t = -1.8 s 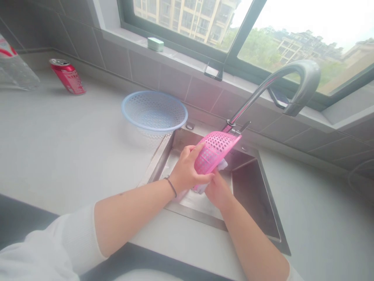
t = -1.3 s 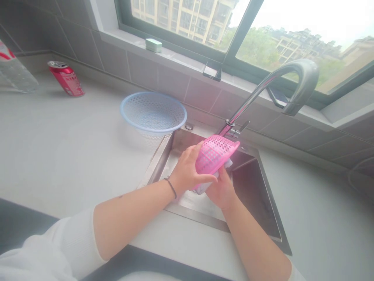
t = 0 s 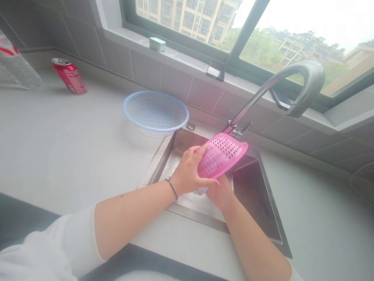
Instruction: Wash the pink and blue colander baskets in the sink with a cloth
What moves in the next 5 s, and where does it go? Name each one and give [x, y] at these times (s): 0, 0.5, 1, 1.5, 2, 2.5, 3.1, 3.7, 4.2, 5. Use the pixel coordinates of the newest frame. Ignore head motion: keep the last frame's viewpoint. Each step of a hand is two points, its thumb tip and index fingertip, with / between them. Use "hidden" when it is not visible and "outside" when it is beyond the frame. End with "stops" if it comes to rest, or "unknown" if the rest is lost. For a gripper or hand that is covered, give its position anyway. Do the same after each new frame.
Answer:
checked dish cloth: [212, 164] [213, 166] [210, 165] [216, 165] [211, 166] [219, 163] [212, 167] [210, 169] [209, 172] [217, 163]
right hand: [216, 162]/[206, 154] [218, 162]/[207, 154] [218, 163]/[206, 154] [227, 159]/[211, 153] [219, 161]/[207, 153] [230, 159]/[212, 153] [219, 161]/[207, 154] [216, 162]/[205, 153] [218, 161]/[204, 155] [221, 161]/[207, 152]

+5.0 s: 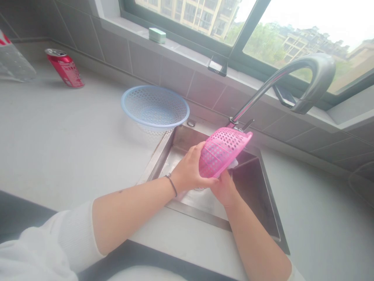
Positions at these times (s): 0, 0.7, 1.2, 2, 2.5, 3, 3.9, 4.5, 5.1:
pink colander basket: [222, 152] [220, 157] [222, 158] [220, 156] [220, 156] [224, 159] [223, 160] [225, 161] [228, 162]
checked dish cloth: [218, 160] [212, 167] [218, 161] [210, 167] [211, 165] [221, 160] [218, 164] [222, 162] [226, 163]
left hand: [217, 182]/[209, 142] [219, 182]/[208, 142] [219, 182]/[210, 145] [220, 180]/[208, 144] [216, 180]/[209, 145] [220, 187]/[211, 146] [216, 190]/[215, 148] [217, 192]/[215, 150] [219, 196]/[216, 148]
right hand: [222, 158]/[207, 149] [224, 157]/[208, 150] [226, 157]/[211, 151] [222, 157]/[207, 152] [222, 157]/[206, 150] [232, 155]/[213, 149] [227, 157]/[211, 150] [228, 156]/[212, 149] [241, 156]/[220, 147]

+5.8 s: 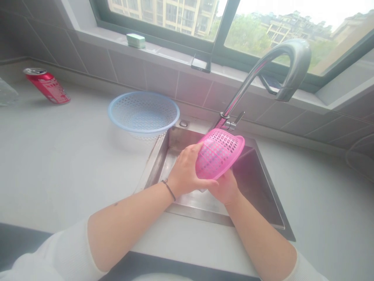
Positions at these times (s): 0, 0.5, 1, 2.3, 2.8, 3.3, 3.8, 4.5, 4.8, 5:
checked dish cloth: [212, 160] [220, 158] [219, 157] [217, 156] [217, 156] [222, 158] [218, 158] [219, 158] [213, 160] [213, 159]
right hand: [221, 156]/[206, 147] [230, 152]/[212, 145] [230, 151]/[210, 146] [226, 151]/[208, 144] [226, 150]/[209, 144] [235, 148]/[214, 144] [230, 150]/[209, 145] [232, 149]/[211, 145] [224, 151]/[206, 146] [223, 152]/[206, 147]

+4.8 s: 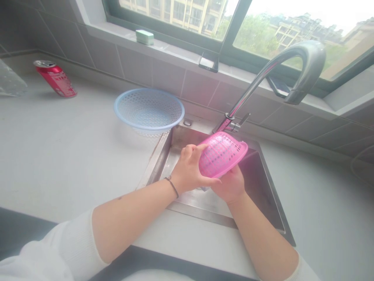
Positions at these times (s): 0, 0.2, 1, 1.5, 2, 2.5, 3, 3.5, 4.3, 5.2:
checked dish cloth: [217, 160] [216, 159] [213, 161] [211, 163] [222, 157] [217, 160] [222, 157] [224, 156] [216, 161] [220, 158]
left hand: [218, 183]/[209, 146] [219, 184]/[209, 147] [220, 183]/[207, 148] [219, 181]/[207, 147] [221, 188]/[210, 144] [222, 191]/[211, 146] [218, 186]/[214, 148] stops
right hand: [229, 152]/[211, 146] [228, 153]/[210, 147] [224, 154]/[208, 148] [225, 154]/[208, 148] [237, 151]/[216, 145] [229, 153]/[212, 146] [234, 152]/[215, 145] [236, 152]/[216, 145] [228, 154]/[212, 147] [234, 153]/[215, 144]

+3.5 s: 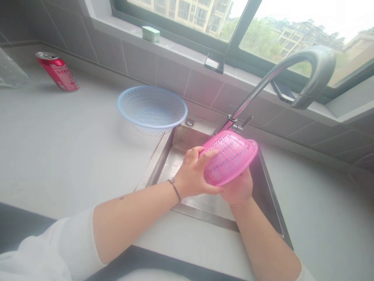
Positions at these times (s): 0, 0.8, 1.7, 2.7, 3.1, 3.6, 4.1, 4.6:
pink colander basket: [228, 158] [224, 157] [228, 155] [226, 154] [223, 155] [218, 156] [223, 155] [221, 155]
checked dish cloth: [227, 158] [218, 163] [223, 160] [219, 161] [215, 163] [210, 169] [218, 162] [216, 161]
left hand: [221, 191]/[217, 152] [219, 188]/[212, 145] [221, 188]/[212, 145] [220, 188]/[208, 148] [219, 185]/[209, 147] [219, 181]/[206, 145] [215, 185]/[207, 143] [212, 180]/[207, 141]
right hand: [239, 154]/[218, 147] [230, 156]/[214, 148] [237, 156]/[218, 146] [227, 159]/[211, 149] [221, 159]/[208, 151] [219, 157]/[205, 151] [225, 157]/[210, 148] [222, 156]/[207, 148]

